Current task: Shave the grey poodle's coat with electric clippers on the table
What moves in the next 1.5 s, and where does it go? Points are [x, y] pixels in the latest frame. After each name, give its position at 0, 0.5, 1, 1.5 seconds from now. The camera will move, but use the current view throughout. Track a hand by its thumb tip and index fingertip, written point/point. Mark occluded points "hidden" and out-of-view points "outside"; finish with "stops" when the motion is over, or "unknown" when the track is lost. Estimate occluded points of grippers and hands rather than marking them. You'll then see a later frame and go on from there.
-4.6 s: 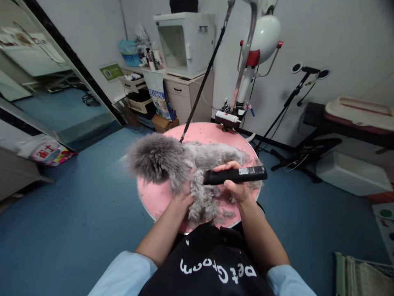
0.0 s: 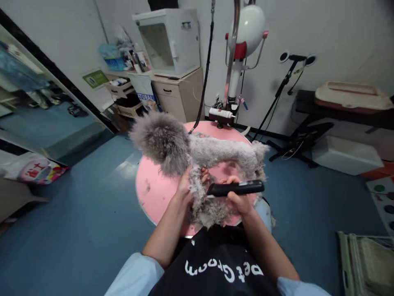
black electric clippers: [236, 188] [224, 172] [220, 177] [217, 189]
right hand: [224, 192]/[224, 184] [217, 179]/[217, 169] [212, 185]/[212, 179] [206, 184]/[212, 176]

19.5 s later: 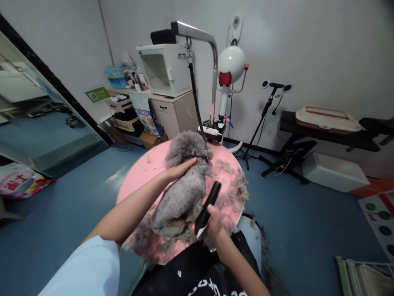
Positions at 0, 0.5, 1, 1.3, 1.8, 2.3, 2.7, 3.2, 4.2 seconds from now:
black electric clippers: [207, 209] [203, 217] [241, 185] [234, 187] [221, 177] [235, 169] [240, 168] [216, 176] [222, 178]
grey poodle: [183, 187] [188, 184] [193, 181] [190, 182] [188, 180] [189, 179] [190, 177] [187, 179] [191, 174]
right hand: [202, 209]/[198, 209] [204, 212]/[198, 213] [221, 183]/[229, 176] [214, 181]/[222, 175] [207, 177]/[212, 172] [214, 166]/[214, 165] [214, 168]/[216, 168] [201, 172]/[208, 169] [210, 181]/[213, 173]

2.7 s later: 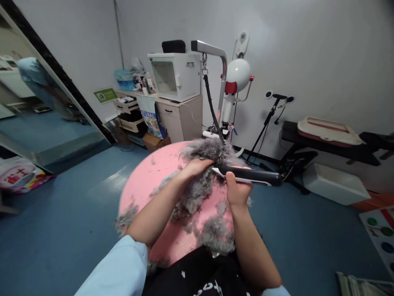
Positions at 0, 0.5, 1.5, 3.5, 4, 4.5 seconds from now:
black electric clippers: [247, 174] [224, 181] [229, 183] [228, 184] [226, 184] [232, 180]
left hand: [213, 161]/[211, 165] [213, 160]/[211, 165] [206, 154]/[206, 155] [201, 170]/[195, 174] unknown
right hand: [223, 173]/[224, 173] [210, 177]/[217, 174] [218, 185]/[221, 178] [218, 190]/[218, 180] [216, 187]/[217, 179] [220, 184]/[222, 177]

